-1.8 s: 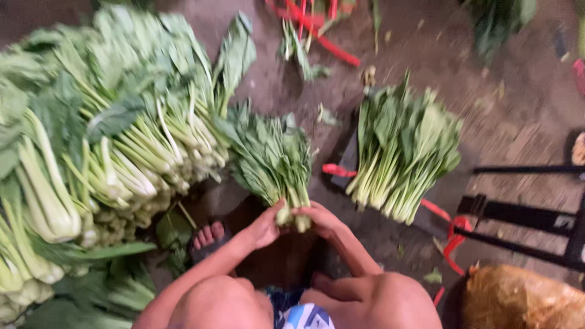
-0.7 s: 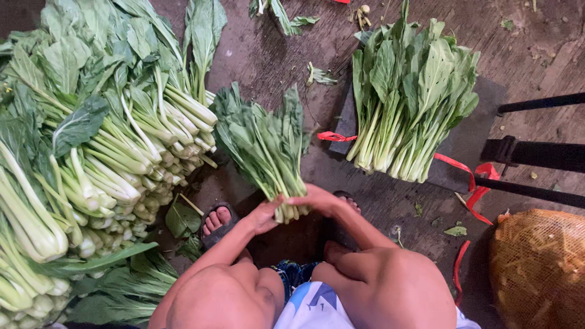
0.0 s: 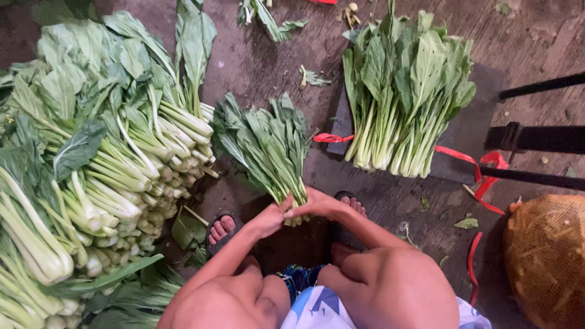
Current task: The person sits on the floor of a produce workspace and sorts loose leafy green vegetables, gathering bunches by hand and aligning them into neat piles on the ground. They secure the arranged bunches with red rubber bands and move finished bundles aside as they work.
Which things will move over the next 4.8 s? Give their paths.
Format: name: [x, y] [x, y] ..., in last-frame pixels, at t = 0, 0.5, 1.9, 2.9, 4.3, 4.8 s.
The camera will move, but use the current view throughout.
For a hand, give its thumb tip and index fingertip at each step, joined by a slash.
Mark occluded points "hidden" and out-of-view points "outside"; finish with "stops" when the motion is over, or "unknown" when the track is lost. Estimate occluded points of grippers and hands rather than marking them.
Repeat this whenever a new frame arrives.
bunch of leafy greens: [269, 157] [279, 177] [336, 149] [482, 142] [433, 88] hidden
left hand: [292, 195]/[304, 204] [276, 192]/[279, 192] [319, 241]/[318, 202] [352, 177]/[342, 154] [237, 169]/[243, 167] [127, 235]/[113, 227]
right hand: [287, 216]/[282, 200] [291, 207]/[284, 188] [320, 225]/[308, 197] [433, 168]/[465, 164] [322, 106]/[313, 94] [87, 152]/[105, 156]

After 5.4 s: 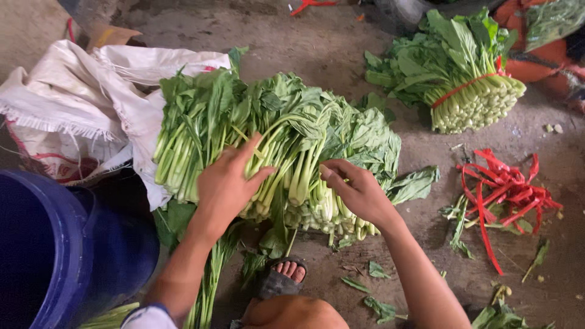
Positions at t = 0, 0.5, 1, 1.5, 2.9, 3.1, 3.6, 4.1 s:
thick bunch of leafy greens: [270, 142] [270, 142] [270, 142] [261, 141] [435, 171] [451, 267] [383, 315] [375, 315]
thin-stemmed green leaf: hidden outside [322, 83] stops
long wilted leaf stalk: hidden hidden hidden hidden hidden hidden [390, 232] [440, 248]
left hand: [269, 171]/[253, 141] outside [217, 165]/[209, 181] [225, 136]/[228, 147] [406, 255]/[387, 240] [419, 308]/[409, 301] [426, 312]/[416, 309] outside/[330, 313]
right hand: [326, 172]/[324, 167] [378, 160]/[365, 155] [274, 211]/[280, 190] [282, 173]/[272, 166] [441, 276]/[410, 225] outside/[426, 295] outside outside

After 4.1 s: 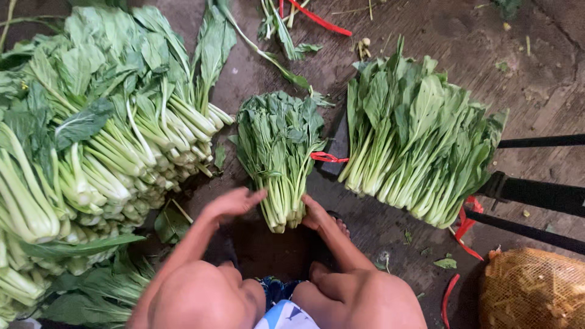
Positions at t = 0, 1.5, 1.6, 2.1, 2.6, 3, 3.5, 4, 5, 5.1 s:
thick bunch of leafy greens: [279, 160] [270, 162] [269, 164] [268, 167] [266, 164] [262, 162] [264, 163] [264, 148] [263, 155] [269, 179]
left hand: [270, 191]/[252, 196] [268, 195]/[268, 184] [258, 197]/[264, 184] [263, 198]/[269, 188] [263, 196]/[272, 193] [268, 198]/[273, 191] [270, 202]/[276, 199] [242, 197]/[256, 198] [271, 212]/[273, 200] [269, 207]/[273, 198]
right hand: [298, 192]/[280, 187] [292, 192]/[279, 193] [299, 194]/[284, 194] [278, 205]/[276, 188] [275, 207]/[269, 199] [274, 208]/[273, 184] [278, 207]/[276, 191] [309, 167]/[302, 160] [282, 214]/[284, 187] [285, 213]/[286, 186]

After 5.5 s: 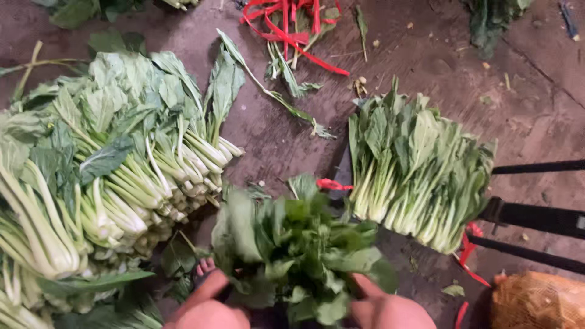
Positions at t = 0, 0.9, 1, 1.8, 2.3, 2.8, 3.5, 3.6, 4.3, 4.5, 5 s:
thick bunch of leafy greens: [297, 251] [281, 177] [283, 179] [475, 154] [425, 176] [423, 177] [443, 174] [441, 172] outside stops
left hand: [272, 229]/[277, 223] [275, 207]/[279, 207] [275, 209]/[277, 204] [424, 210]/[420, 182] [383, 209]/[362, 182] [383, 205]/[369, 168] [398, 203]/[405, 180] [395, 202]/[401, 179] [353, 180]/[356, 154] [293, 169]/[297, 145] [101, 245]/[70, 263]
right hand: [299, 244]/[298, 220] [285, 216]/[280, 214] [287, 217]/[287, 206] [431, 224]/[440, 205] [399, 221]/[405, 206] [397, 220]/[425, 205] [408, 205]/[429, 192] [416, 208]/[430, 195] [441, 180]/[452, 169] [405, 152]/[407, 141] [158, 203]/[141, 182]

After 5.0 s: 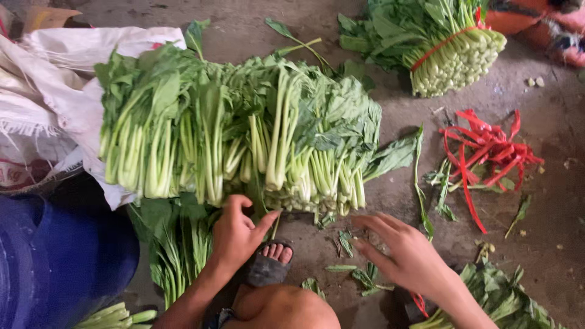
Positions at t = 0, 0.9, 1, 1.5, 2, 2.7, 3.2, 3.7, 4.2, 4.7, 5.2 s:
dark leaf with pale stalk: [257, 190] [220, 273] [218, 283] hidden hidden hidden hidden hidden hidden hidden hidden
loose green leaf: hidden [311, 123] [325, 125] [561, 97] hidden hidden hidden hidden hidden hidden hidden
small handful of leafy greens: hidden hidden hidden hidden [269, 126] [312, 124] [385, 95] [389, 124] [370, 136] [378, 145] [373, 148]
bunch of long-stalked greens: hidden hidden hidden hidden hidden hidden [157, 88] [153, 79] [209, 138] [186, 133] [227, 90]
left hand: [273, 215]/[248, 205] [218, 267]/[209, 253] [219, 245]/[211, 236] [253, 197]/[247, 173] [250, 210]/[244, 185] [315, 138]/[301, 143] [215, 149]/[218, 130] [204, 151]/[203, 158] [212, 187]/[184, 169] [182, 169]/[186, 157] [242, 152]/[210, 123]
right hand: [358, 244]/[356, 219] [316, 135]/[311, 134] [353, 112]/[347, 114] [410, 135]/[429, 89] [284, 164]/[282, 136] [322, 162]/[337, 134] [413, 137]/[401, 127] [391, 161]/[380, 140] [380, 159]/[370, 150] [371, 162]/[365, 152] [369, 160]/[363, 157]

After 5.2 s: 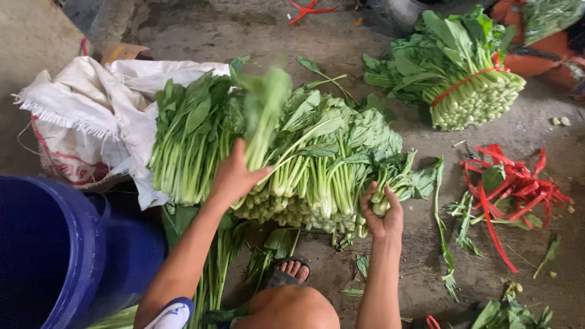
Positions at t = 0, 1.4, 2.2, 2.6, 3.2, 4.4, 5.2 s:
small handful of leafy greens: [391, 178] [393, 182] [440, 189] [393, 97] hidden hidden hidden
bunch of long-stalked greens: [262, 119] [248, 71] [241, 164] [246, 177] [244, 171] [179, 164] [189, 180]
left hand: [270, 172]/[245, 145] [236, 131]/[245, 114] [257, 185]/[268, 174] [274, 196]/[278, 183] [279, 199]/[288, 187] [231, 210]/[251, 183] [205, 209]/[230, 188]
right hand: [387, 189]/[381, 185] [389, 194]/[378, 185] [445, 195]/[445, 183] [348, 169]/[374, 141] [294, 188]/[294, 167] [331, 192]/[337, 176] [254, 211]/[240, 169]

